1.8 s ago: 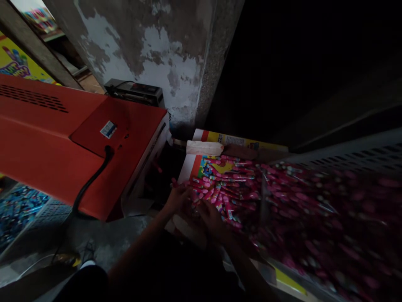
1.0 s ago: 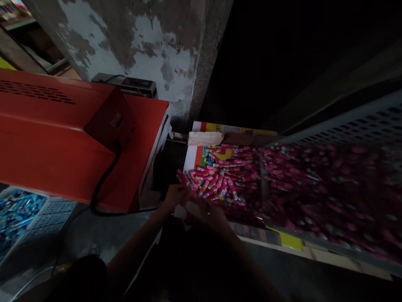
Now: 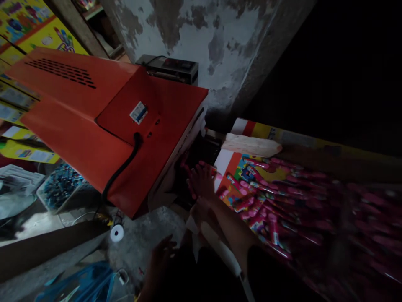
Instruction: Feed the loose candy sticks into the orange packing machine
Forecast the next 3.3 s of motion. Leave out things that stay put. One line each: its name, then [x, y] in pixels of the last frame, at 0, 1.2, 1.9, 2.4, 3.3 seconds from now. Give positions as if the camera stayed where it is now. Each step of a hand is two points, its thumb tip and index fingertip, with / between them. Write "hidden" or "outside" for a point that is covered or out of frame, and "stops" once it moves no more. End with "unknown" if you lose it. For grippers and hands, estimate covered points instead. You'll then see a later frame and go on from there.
pile of pink candy sticks: [248, 200] [257, 195] [262, 198] [261, 199] [284, 186]
left hand: [173, 244]/[174, 236] [226, 196]/[233, 180] [253, 242]/[266, 216] [244, 230]/[249, 229] [291, 187]/[297, 171]
right hand: [191, 179]/[191, 169] [225, 196]/[234, 188] [267, 230]/[285, 220] [243, 214]/[259, 212] [295, 179]/[320, 174]

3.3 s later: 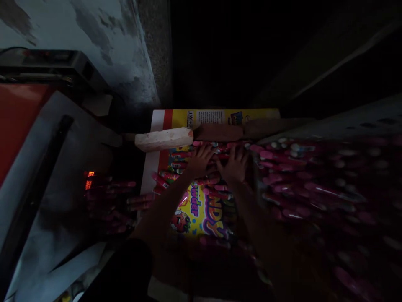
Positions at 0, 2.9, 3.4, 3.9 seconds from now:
pile of pink candy sticks: [210, 168] [134, 199] [130, 199] [384, 223]
right hand: [215, 158]/[231, 145] [144, 206]/[157, 189] [159, 199]/[165, 186] outside

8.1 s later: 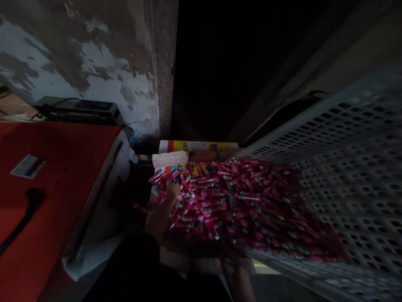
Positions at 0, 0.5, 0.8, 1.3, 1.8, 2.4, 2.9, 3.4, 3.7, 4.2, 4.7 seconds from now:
pile of pink candy sticks: [198, 201] [196, 204] [192, 203] [187, 198] [184, 198] [184, 201] [174, 196] [187, 201] [186, 200] [174, 200] [176, 205]
left hand: [183, 187]/[182, 184] [180, 207]/[177, 210] [156, 253]/[154, 250] [178, 210]/[177, 197] [159, 201]/[159, 190] [186, 197]/[181, 182] [155, 197]/[155, 185] [165, 188]/[163, 180] [158, 184]/[155, 176] [162, 195]/[156, 184] [158, 192]/[149, 183]
right hand: [222, 257]/[218, 248] [223, 242]/[217, 237] [210, 243]/[205, 239] [183, 215]/[182, 201] [173, 195]/[180, 185] [191, 191]/[197, 180] [162, 197]/[169, 186] [206, 186]/[215, 177] [194, 181]/[199, 173] [169, 193]/[170, 183] [192, 210]/[200, 198]

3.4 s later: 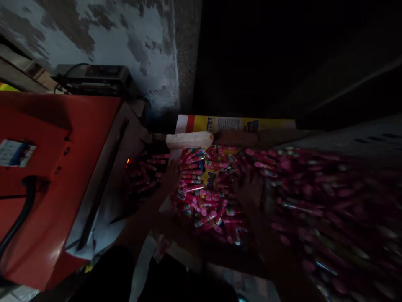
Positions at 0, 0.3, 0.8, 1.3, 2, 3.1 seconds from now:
pile of pink candy sticks: [206, 193] [205, 191] [190, 190] [193, 196] [179, 179] [195, 190]
left hand: [181, 173]/[179, 164] [174, 168]/[171, 159] [177, 182]/[171, 169] [173, 177]/[164, 166] [177, 187]/[178, 173] [184, 168]/[181, 157]
right hand: [234, 179]/[248, 169] [217, 170]/[225, 160] [185, 181]/[187, 169] [211, 203]/[223, 192] [185, 191]/[190, 179] [198, 169]/[201, 158]

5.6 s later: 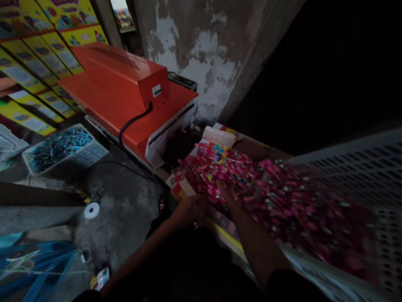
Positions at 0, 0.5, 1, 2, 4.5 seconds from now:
pile of pink candy sticks: hidden [221, 169] [214, 165] [206, 160] [214, 168]
left hand: [201, 203]/[207, 201] [191, 172]/[194, 171] unknown

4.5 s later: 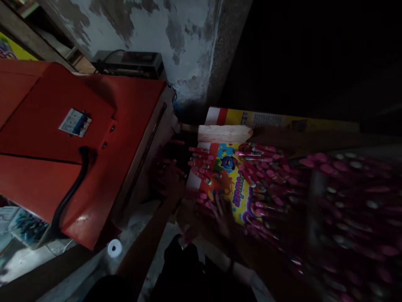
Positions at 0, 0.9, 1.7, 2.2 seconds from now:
pile of pink candy sticks: [229, 185] [239, 181] [244, 177] [215, 182]
right hand: [212, 214]/[210, 200] [203, 171]/[210, 159] [248, 181]/[255, 173] [232, 168]/[235, 158]

